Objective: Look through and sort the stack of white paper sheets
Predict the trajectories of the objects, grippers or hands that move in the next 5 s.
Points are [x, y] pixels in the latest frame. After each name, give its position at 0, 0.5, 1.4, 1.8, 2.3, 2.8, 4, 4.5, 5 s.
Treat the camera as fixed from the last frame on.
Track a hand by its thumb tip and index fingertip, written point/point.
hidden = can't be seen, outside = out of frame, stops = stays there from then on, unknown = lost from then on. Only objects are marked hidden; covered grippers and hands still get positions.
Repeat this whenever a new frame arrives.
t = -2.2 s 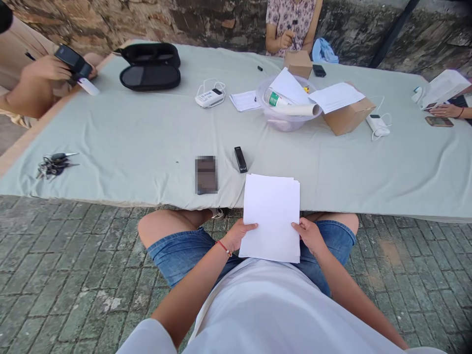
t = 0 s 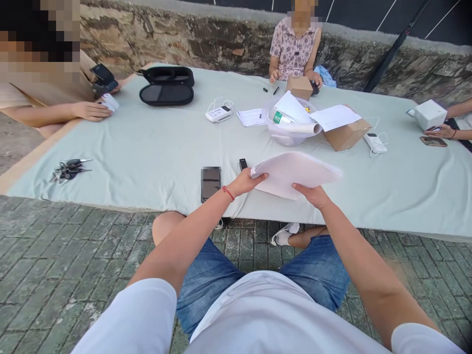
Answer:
stack of white paper sheets: [293, 174] [277, 224] [276, 230] [273, 231] [272, 230] [274, 230] [275, 231] stops
left hand: [268, 176]/[267, 173] [264, 230]/[268, 228] [260, 231]/[267, 231] [260, 232]/[265, 232] [259, 230]/[266, 230] [261, 229]/[268, 229] stops
right hand: [293, 184]/[295, 170] [290, 223]/[287, 222] [297, 212]/[296, 206] [291, 190]/[286, 187] [301, 199]/[297, 200] [297, 205]/[294, 203] [263, 193]/[259, 191] [257, 191]/[253, 190] [260, 190]/[259, 195]

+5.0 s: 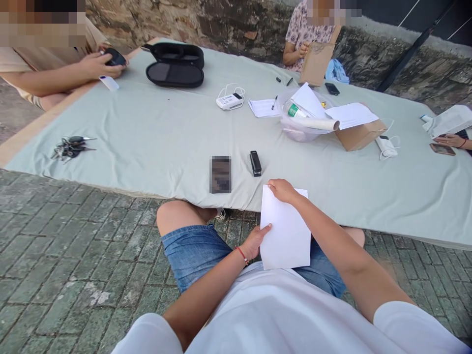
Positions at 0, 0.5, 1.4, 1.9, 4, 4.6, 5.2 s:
stack of white paper sheets: [285, 227] [285, 228] [284, 226] [280, 223] [279, 220] stops
left hand: [273, 224]/[275, 226] [269, 224]/[269, 222] [267, 223]/[271, 222] [260, 230]/[261, 228] [257, 231]/[258, 230] stops
right hand: [270, 185]/[268, 190] [268, 183]/[264, 187] [269, 184]/[270, 185] [272, 182]/[272, 186] [303, 197]/[301, 194] stops

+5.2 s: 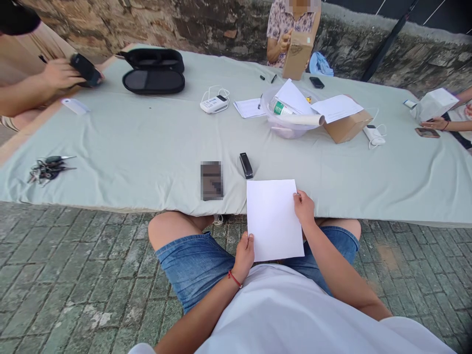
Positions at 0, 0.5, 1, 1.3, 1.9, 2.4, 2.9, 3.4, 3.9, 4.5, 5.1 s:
stack of white paper sheets: [274, 219] [273, 219] [273, 219] [273, 219] [282, 228] [281, 230] [280, 230] [280, 230] [281, 230] [280, 227] [279, 227]
left hand: [253, 235]/[253, 231] [254, 235]/[251, 231] [252, 234]/[254, 234] [253, 233]/[254, 234] [258, 236]/[262, 239] [259, 234]/[263, 238] [258, 235]/[262, 238] [258, 235]/[263, 237] [258, 235]/[260, 241] [256, 234]/[257, 242] [255, 234]/[256, 243]
right hand: [295, 194]/[294, 192] [295, 194]/[293, 196] [294, 193]/[293, 197] [293, 193]/[293, 197] [298, 183]/[297, 178] [271, 185]/[269, 186] [265, 185]/[269, 190] [265, 188]/[257, 186] [265, 188]/[263, 191] [263, 182]/[268, 186] [266, 181]/[268, 185]

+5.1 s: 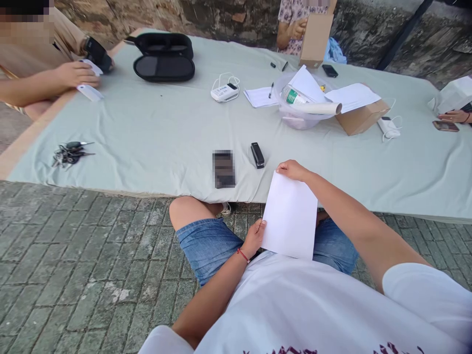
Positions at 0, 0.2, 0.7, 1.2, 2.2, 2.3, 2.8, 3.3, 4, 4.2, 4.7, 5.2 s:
stack of white paper sheets: [290, 215] [290, 205] [287, 210] [281, 205] [280, 201] [281, 202] [281, 204] [282, 203] [281, 209] stops
left hand: [267, 221]/[266, 230] [267, 223]/[267, 231] [266, 233]/[262, 241] [260, 229]/[259, 238] [261, 228]/[257, 236] [262, 229]/[258, 237] [262, 230]/[259, 237] [263, 229]/[261, 238] [269, 213]/[269, 212] [271, 214]/[271, 214] [266, 213]/[270, 214] [266, 215]/[272, 216]
right hand: [277, 171]/[279, 175] [279, 165]/[280, 169] [269, 170]/[274, 173] [278, 171]/[278, 171] [302, 188]/[300, 191] [302, 189]/[300, 192] [302, 190]/[300, 193] stops

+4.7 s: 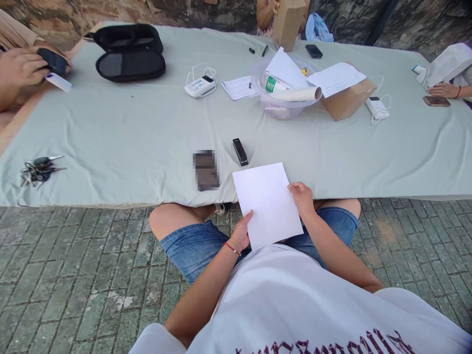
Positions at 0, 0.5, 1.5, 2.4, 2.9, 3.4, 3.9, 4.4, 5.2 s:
left hand: [254, 211]/[260, 212] [254, 213]/[261, 213] [252, 213]/[264, 214] [251, 206]/[253, 211] [251, 207]/[254, 210] [250, 207]/[253, 208] stops
right hand: [289, 185]/[289, 187] [289, 187]/[287, 186] [289, 185]/[288, 186] [293, 185]/[292, 185] [293, 185]/[291, 186] [292, 183]/[290, 185] [288, 187]/[289, 194] [290, 182]/[287, 184] [293, 202]/[290, 204]

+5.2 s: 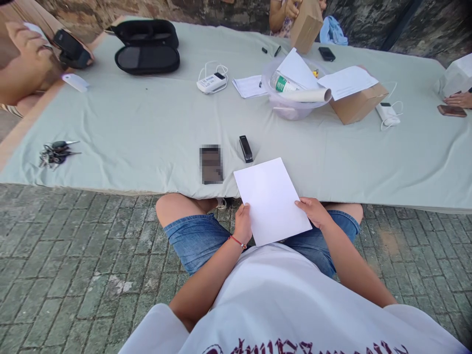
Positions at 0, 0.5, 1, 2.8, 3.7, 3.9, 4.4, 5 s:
stack of white paper sheets: [271, 201] [275, 202] [276, 193] [275, 179] stops
left hand: [251, 202]/[251, 207] [257, 200]/[255, 204] [258, 193]/[256, 198] unknown
right hand: [295, 202]/[292, 204] [300, 209]/[296, 210] [299, 195]/[298, 198] [299, 185]/[296, 189] stops

